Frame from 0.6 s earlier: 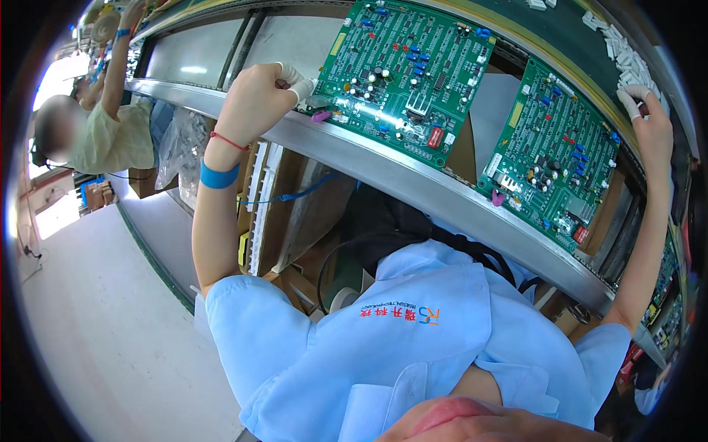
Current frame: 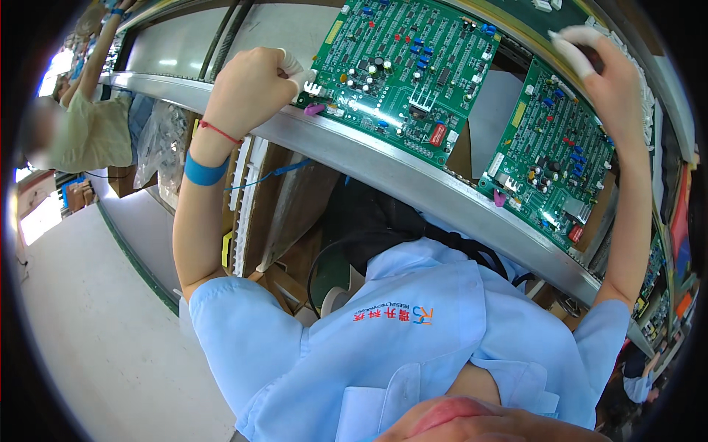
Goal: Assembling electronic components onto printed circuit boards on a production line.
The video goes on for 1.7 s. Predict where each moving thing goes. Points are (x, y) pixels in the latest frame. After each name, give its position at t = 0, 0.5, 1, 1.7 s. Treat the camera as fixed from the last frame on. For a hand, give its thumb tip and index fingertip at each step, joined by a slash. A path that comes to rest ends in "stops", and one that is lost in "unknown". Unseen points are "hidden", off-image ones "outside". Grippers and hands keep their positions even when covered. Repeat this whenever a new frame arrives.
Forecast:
narrow white plastic connector: (553, 35) outside hidden hidden
left hand: (304, 76)/(290, 78) (283, 47)/(282, 47) (286, 49)/(283, 45) (246, 22)/(250, 17)
right hand: (563, 48)/(561, 35) outside outside (667, 187)/(676, 179)

